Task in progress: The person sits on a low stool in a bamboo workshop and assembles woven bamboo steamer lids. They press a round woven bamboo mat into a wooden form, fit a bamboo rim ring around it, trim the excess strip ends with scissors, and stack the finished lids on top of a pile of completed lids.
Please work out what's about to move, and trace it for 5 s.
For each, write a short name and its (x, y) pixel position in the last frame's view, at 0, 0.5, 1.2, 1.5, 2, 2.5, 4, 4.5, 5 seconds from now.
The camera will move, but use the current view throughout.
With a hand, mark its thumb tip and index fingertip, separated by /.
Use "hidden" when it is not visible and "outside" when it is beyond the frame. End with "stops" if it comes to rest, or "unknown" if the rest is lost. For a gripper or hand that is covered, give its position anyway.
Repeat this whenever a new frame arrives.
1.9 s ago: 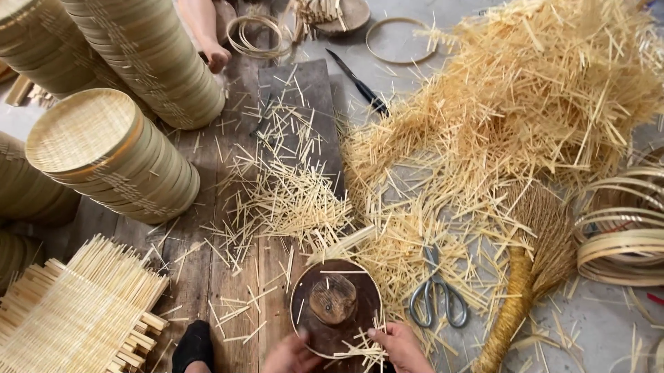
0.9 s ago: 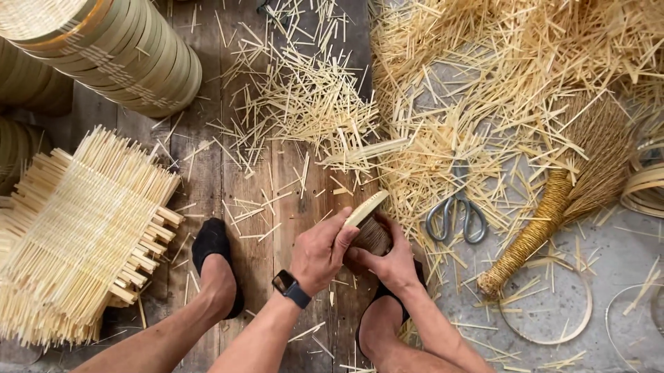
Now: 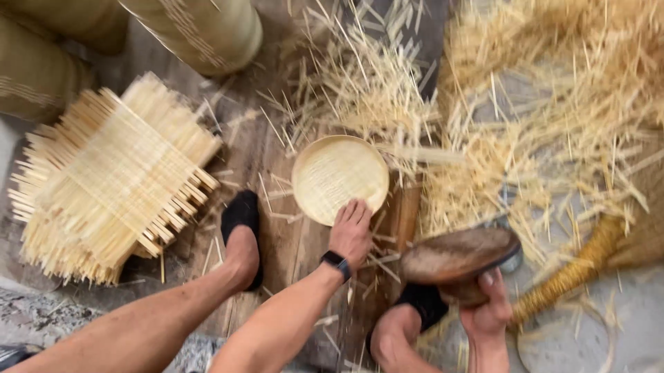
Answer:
round dark wooden form: (460, 261) (409, 264) (430, 260) (415, 248) (383, 222) (362, 222) (362, 222) (362, 222) hidden
round woven bamboo lid: (340, 180) outside outside outside outside outside hidden hidden hidden
woven bamboo mat: (122, 171) (122, 171) (122, 171) (122, 171) (122, 171) (122, 171) (91, 210) (123, 187) (356, 213)
left hand: (363, 228)/(367, 205) outside outside (292, 130)/(282, 110) (286, 163)/(280, 164) outside (199, 220)/(206, 213) (216, 189)/(221, 192) (358, 302)/(363, 258)
right hand: (485, 277)/(477, 249) (417, 273)/(434, 240) (429, 271)/(456, 244) (443, 256)/(443, 237) (422, 242)/(432, 242) (343, 21)/outside unknown

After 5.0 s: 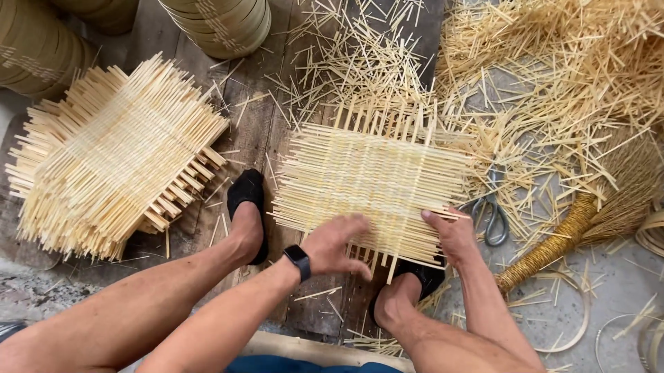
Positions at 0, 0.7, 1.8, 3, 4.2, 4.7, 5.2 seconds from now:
woven bamboo mat: (368, 184) (370, 183) (394, 176) (383, 179) stops
thin bamboo rim ring: (547, 311) (547, 311) (618, 343) (509, 358) (402, 165) (382, 175) (376, 184)
left hand: (368, 266)/(371, 229) (344, 210)/(328, 177) (365, 239)/(388, 200) (428, 152)/(415, 221) (336, 115)/(343, 135) (335, 152)/(333, 146) (328, 173)/(324, 168)
right hand: (424, 215)/(425, 210) (390, 218)/(412, 198) (570, 342)/(569, 342) (425, 227)/(439, 225) (484, 174)/(455, 170) (432, 181)/(436, 175) (422, 189)/(426, 185)

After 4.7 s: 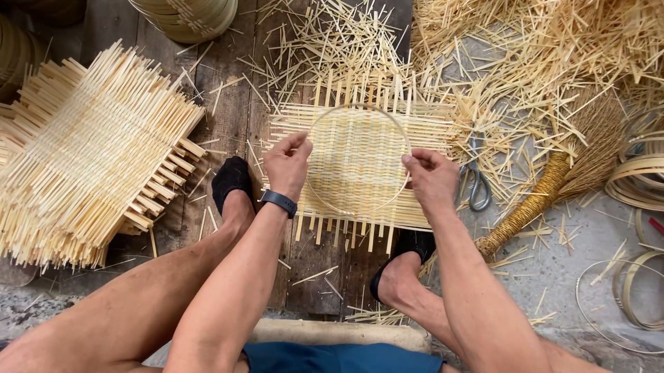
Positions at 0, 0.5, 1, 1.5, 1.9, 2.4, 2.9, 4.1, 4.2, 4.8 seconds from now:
woven bamboo mat: (360, 161) (360, 161) (360, 161) (360, 161) (365, 145) (360, 164) (352, 175) (349, 166) (354, 165) (358, 164)
thin bamboo rim ring: (358, 160) (353, 169) (356, 176) (351, 169) (363, 156) (358, 164) (354, 170) hidden hidden hidden
gray metal scissors: (472, 174) (472, 174) (472, 174) (472, 174) (472, 174) (472, 174) (472, 174) (466, 230) (457, 237) (456, 199)
left hand: (307, 141)/(305, 134) (303, 162)/(299, 158) (309, 166)/(303, 162) (304, 166)/(300, 162) (360, 120)/(360, 106) (356, 126)/(356, 129) (357, 139)/(343, 132) (364, 185)/(338, 144) (366, 185)/(339, 143) (368, 186)/(356, 141)
right hand: (409, 159)/(412, 154) (399, 168)/(403, 163) (402, 168)/(407, 163) (399, 167)/(404, 163) (325, 207)/(332, 165) (364, 134)/(366, 121) (403, 117)/(395, 119) (460, 245)/(466, 249) (449, 246)/(454, 248) (443, 208)/(454, 217)

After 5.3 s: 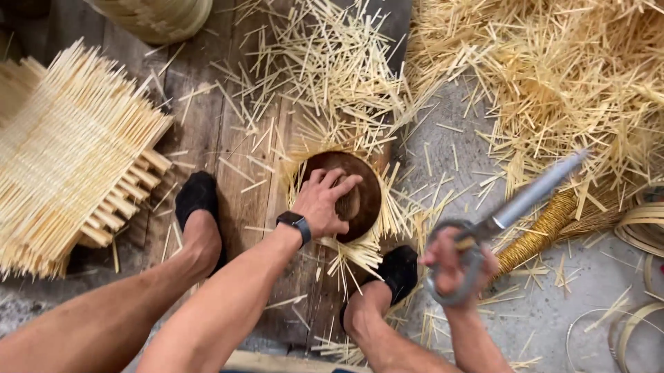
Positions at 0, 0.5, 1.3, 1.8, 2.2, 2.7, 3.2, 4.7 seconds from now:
round dark wooden form: (338, 196) (332, 191) (336, 197) (335, 201) (332, 197) (327, 192) (334, 196) (325, 193)
woven bamboo mat: (338, 199) (331, 194) (334, 199) (333, 201) (332, 198) (327, 194) (333, 197) (325, 194)
gray metal scissors: (488, 228) (448, 225) (403, 197) (409, 196) (411, 193) (406, 194) (407, 191) (405, 189)
left hand: (344, 229)/(360, 179) (349, 221)/(345, 167) (347, 224)/(355, 178) (332, 232)/(358, 196) (341, 231)/(348, 187) (349, 214)/(308, 164) (336, 226)/(338, 167) (350, 221)/(330, 159)
right hand: (443, 235)/(436, 233) (427, 230)/(441, 244) (412, 209)/(428, 203) (423, 200)/(431, 197) (423, 204)/(431, 199) (412, 198)/(424, 193) (403, 198)/(428, 191) (413, 199)/(423, 191)

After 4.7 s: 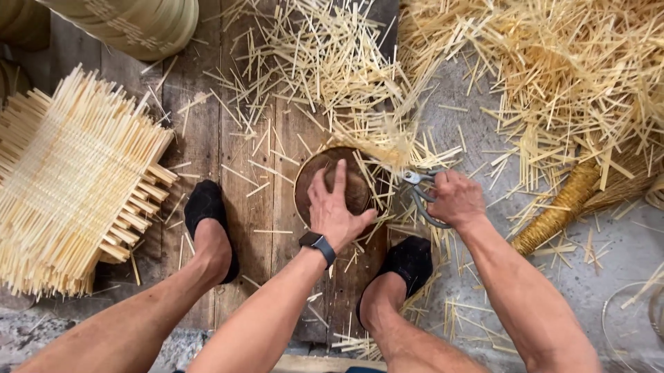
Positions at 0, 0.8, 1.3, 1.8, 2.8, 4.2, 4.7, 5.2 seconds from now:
round dark wooden form: (340, 192) (348, 195) (348, 202) (352, 206) (353, 203) (375, 203) (456, 213) (429, 220)
woven bamboo mat: (340, 193) (348, 196) (348, 202) (352, 206) (353, 204) (368, 177) (326, 184) (335, 143)
thin bamboo rim ring: (340, 193) (348, 196) (348, 202) (352, 206) (353, 204) (368, 177) (326, 184) (335, 143)
gray metal scissors: (420, 182) (413, 177) (449, 180) (478, 182) (462, 189) stops
left hand: (366, 219)/(342, 158) (359, 229)/(365, 173) (345, 233)/(375, 195) (356, 175)/(342, 145) (316, 183)/(309, 179) (351, 192)/(350, 171) (299, 150)/(295, 154) (308, 192)/(326, 177)
right hand: (430, 193)/(439, 183) (435, 204)/(443, 197) (439, 192)/(444, 191) (468, 197)/(502, 191) (393, 217)/(393, 215) (364, 222)/(392, 184) (490, 233)/(468, 206) (455, 233)/(453, 199)

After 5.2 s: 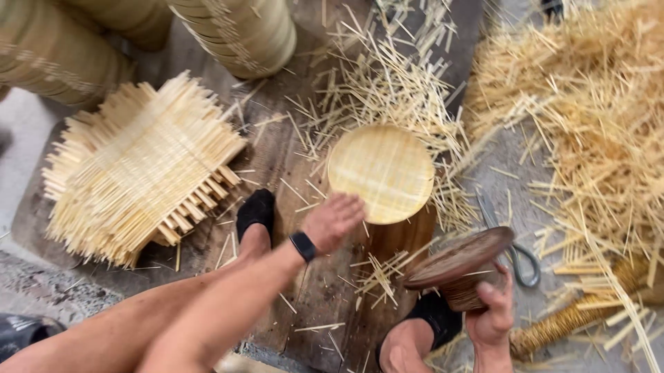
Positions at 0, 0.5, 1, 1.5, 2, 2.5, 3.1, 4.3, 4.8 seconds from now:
round dark wooden form: (460, 266) (385, 246) (385, 245) (383, 225) (390, 221) (388, 217) hidden hidden hidden
woven bamboo mat: (381, 174) outside outside hidden hidden hidden hidden hidden hidden
thin bamboo rim ring: (381, 174) outside outside hidden hidden hidden hidden hidden hidden
woven bamboo mat: (150, 166) (150, 166) (150, 166) (150, 166) (108, 178) (142, 189) (368, 221) (408, 196) hidden
left hand: (345, 213)/(365, 204) outside outside (341, 181)/(347, 193) (213, 182)/(231, 168) (243, 167)/(253, 162) (349, 227)/(337, 196) (348, 254)/(371, 226) unknown
right hand: (486, 284)/(486, 251) (363, 259)/(384, 219) (367, 262)/(386, 221) (413, 232)/(397, 208) (430, 242)/(422, 240) (438, 239)/(430, 240) (430, 243)/(432, 230) outside outside

